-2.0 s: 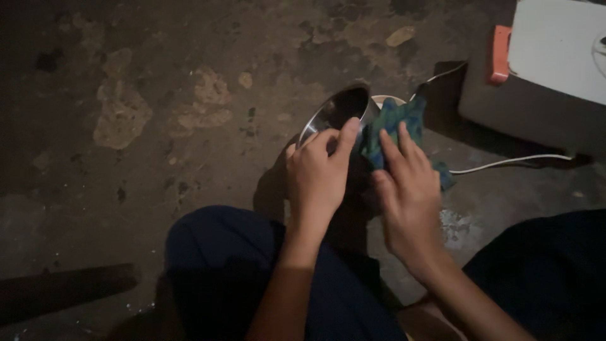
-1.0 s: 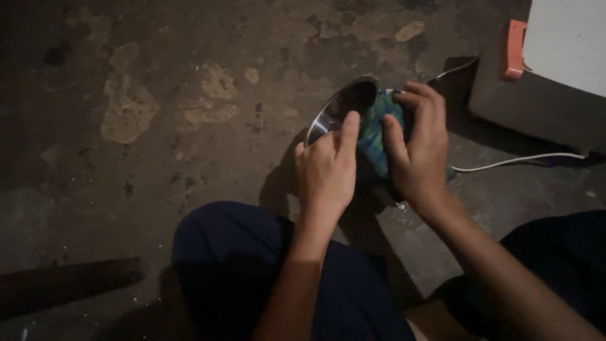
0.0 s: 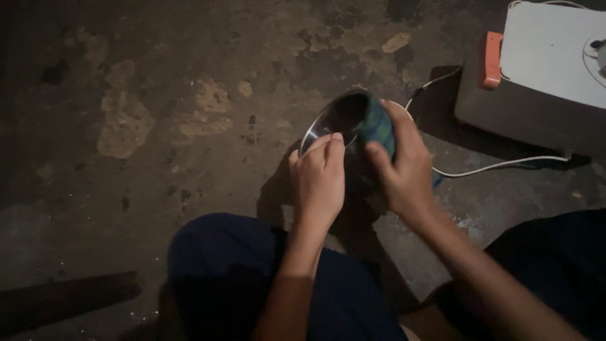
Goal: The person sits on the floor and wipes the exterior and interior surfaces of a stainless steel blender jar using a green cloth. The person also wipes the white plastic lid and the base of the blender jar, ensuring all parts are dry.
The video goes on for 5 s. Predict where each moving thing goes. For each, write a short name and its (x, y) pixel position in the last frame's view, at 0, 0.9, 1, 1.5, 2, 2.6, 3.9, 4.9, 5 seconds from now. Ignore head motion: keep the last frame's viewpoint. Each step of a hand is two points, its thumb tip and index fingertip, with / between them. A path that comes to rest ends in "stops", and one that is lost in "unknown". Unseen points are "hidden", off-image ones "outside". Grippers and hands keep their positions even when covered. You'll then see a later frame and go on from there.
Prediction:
stainless steel blender jar: (350, 142) (353, 144) (350, 144) (349, 145) (362, 145) (355, 141) (361, 142) (347, 159) (346, 157)
green and blue cloth: (379, 131) (390, 158) (381, 149) (370, 133) (404, 154) (385, 152) (403, 149) (390, 143) (382, 144)
left hand: (333, 136)/(338, 139) (333, 142)/(339, 148) (332, 143)/(339, 151) (340, 137)/(346, 162) (381, 152)/(368, 168) (361, 146)/(367, 140) (384, 164)/(384, 162) (388, 163)/(373, 187) (391, 161)/(369, 181)
right hand: (369, 142)/(388, 105) (407, 153)/(397, 141) (378, 162)/(387, 141) (373, 121)/(374, 102) (418, 131)/(407, 126) (367, 166)/(392, 126) (413, 147)/(409, 121) (377, 168)/(381, 134) (373, 161)/(376, 130)

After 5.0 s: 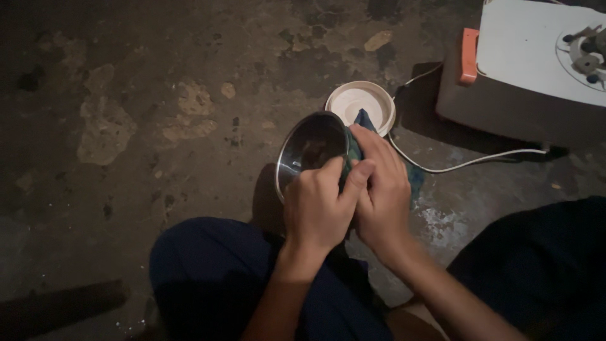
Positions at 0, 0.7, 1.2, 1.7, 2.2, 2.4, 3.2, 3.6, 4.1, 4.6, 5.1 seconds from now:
stainless steel blender jar: (327, 157) (331, 158) (327, 157) (322, 156) (321, 157) (320, 160) (322, 159) (339, 157) (339, 158) (334, 153) (337, 153)
green and blue cloth: (362, 144) (355, 145) (362, 162) (355, 164) (354, 158) (352, 162) (351, 164) (378, 158) (378, 166) (379, 153) (362, 145)
left hand: (370, 161)/(351, 180) (346, 152)/(345, 174) (342, 149)/(341, 175) (336, 142)/(336, 164) (337, 138)/(300, 117) (333, 139)/(300, 111) (334, 139)/(316, 105) (369, 149)/(349, 110) (368, 149)/(327, 114) (365, 148)/(337, 121) (360, 153)/(342, 134)
right hand: (354, 161)/(355, 129) (363, 124)/(355, 131) (355, 176)/(364, 140) (348, 170)/(355, 134) (360, 140)/(353, 127) (358, 149)/(353, 132) (354, 144)/(349, 128) (387, 134)/(370, 131) (384, 147)/(375, 135) (363, 161)/(368, 132) (370, 124)/(354, 124)

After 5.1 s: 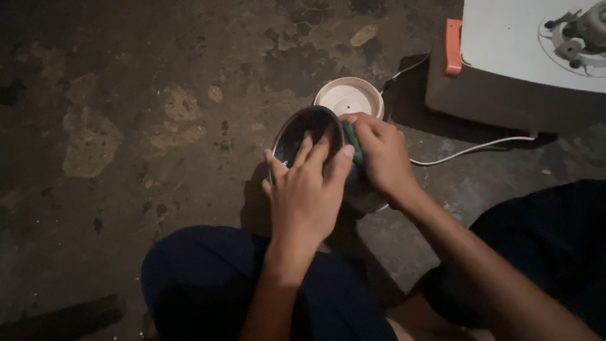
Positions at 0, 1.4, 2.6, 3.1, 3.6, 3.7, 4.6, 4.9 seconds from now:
green and blue cloth: (352, 142) (373, 159) (403, 167) (362, 145) (370, 153) (374, 142) (357, 151) (375, 167)
left hand: (349, 150)/(331, 132) (364, 158)/(349, 177) (339, 147)/(337, 174) (338, 148)/(333, 169) (346, 152)/(335, 172) (345, 152)/(335, 172) (333, 147)/(337, 181) (344, 147)/(338, 176)
right hand: (358, 120)/(342, 121) (380, 138)/(368, 122) (349, 129)/(340, 109) (365, 120)/(353, 121) (367, 155)/(372, 135) (361, 159)/(368, 131) (360, 120)/(344, 116) (381, 136)/(368, 130)

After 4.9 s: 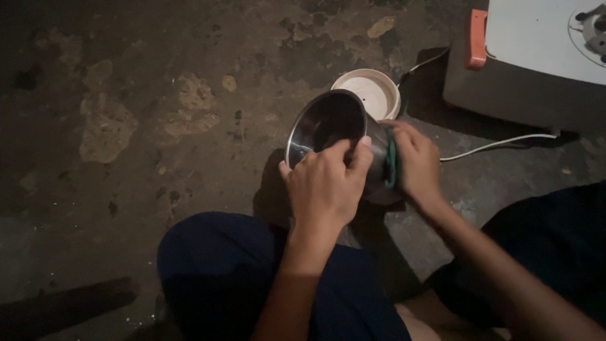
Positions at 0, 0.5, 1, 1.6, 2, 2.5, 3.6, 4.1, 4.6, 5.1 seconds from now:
stainless steel blender jar: (343, 142) (342, 138) (332, 135) (341, 139) (347, 139) (332, 137) (339, 137) (329, 134) (335, 139) (345, 140)
green and blue cloth: (391, 161) (428, 168) (364, 167) (388, 141) (396, 169) (419, 156) (390, 165) (417, 164) (371, 147) (397, 164)
left hand: (363, 138)/(355, 167) (369, 144)/(357, 167) (358, 133)/(354, 159) (361, 134)/(356, 165) (375, 139)/(360, 162) (358, 136)/(357, 160) (355, 134)/(349, 145) (345, 133)/(348, 157) (346, 134)/(350, 168) (363, 140)/(358, 162)
right hand: (399, 129)/(385, 123) (382, 154)/(384, 121) (369, 107)/(356, 91) (390, 110)/(380, 113) (410, 131)/(396, 127) (368, 132)/(363, 106) (399, 130)/(388, 124) (357, 152)/(364, 114) (368, 98)/(355, 105) (401, 123)/(388, 125)

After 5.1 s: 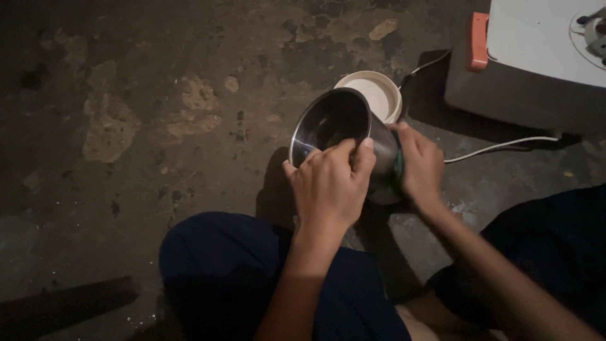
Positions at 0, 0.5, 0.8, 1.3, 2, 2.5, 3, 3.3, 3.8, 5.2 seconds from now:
stainless steel blender jar: (347, 140) (335, 136) (329, 136) (334, 140) (353, 139) (373, 144) (421, 169) (417, 171) (414, 170) (411, 174)
green and blue cloth: (399, 165) (423, 169) (414, 148) (371, 149) (402, 180) (421, 190) (490, 212) (462, 206) (497, 195) (477, 126)
left hand: (364, 140)/(360, 163) (355, 141)/(352, 159) (346, 135)/(349, 156) (341, 134)/(346, 165) (381, 147)/(369, 157) (414, 173)/(391, 145) (459, 226)/(442, 141) (400, 163)/(398, 120) (373, 153)/(373, 131) (375, 154)/(374, 126)
right hand: (403, 124)/(390, 126) (374, 157)/(373, 123) (354, 136)/(350, 97) (369, 106)/(352, 105) (414, 139)/(404, 137) (430, 144)/(428, 158) (531, 160)/(496, 171) (453, 166)/(448, 159) (382, 201)/(396, 210) (430, 198)/(437, 195)

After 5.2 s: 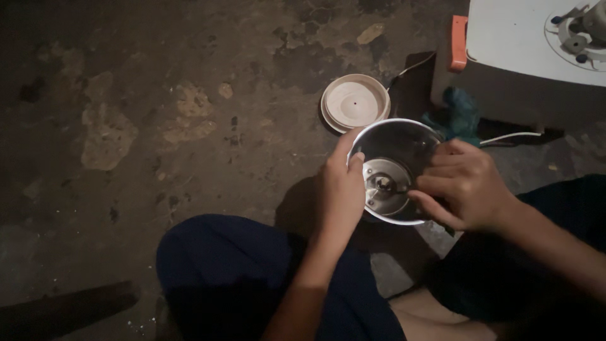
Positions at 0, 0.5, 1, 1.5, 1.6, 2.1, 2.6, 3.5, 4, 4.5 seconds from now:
green and blue cloth: (456, 123) (479, 178) (476, 162) (478, 172) (477, 175) (487, 151) (412, 179) (404, 181) (476, 201) (511, 180)
right hand: (415, 194)/(423, 191) (381, 204)/(389, 200) (396, 215)/(404, 209) (390, 202)/(400, 215) (388, 199)/(399, 211) (520, 126)/(519, 128) (376, 179)/(388, 173) (381, 208)/(398, 191) (410, 236)/(441, 232) (456, 190)/(477, 193)

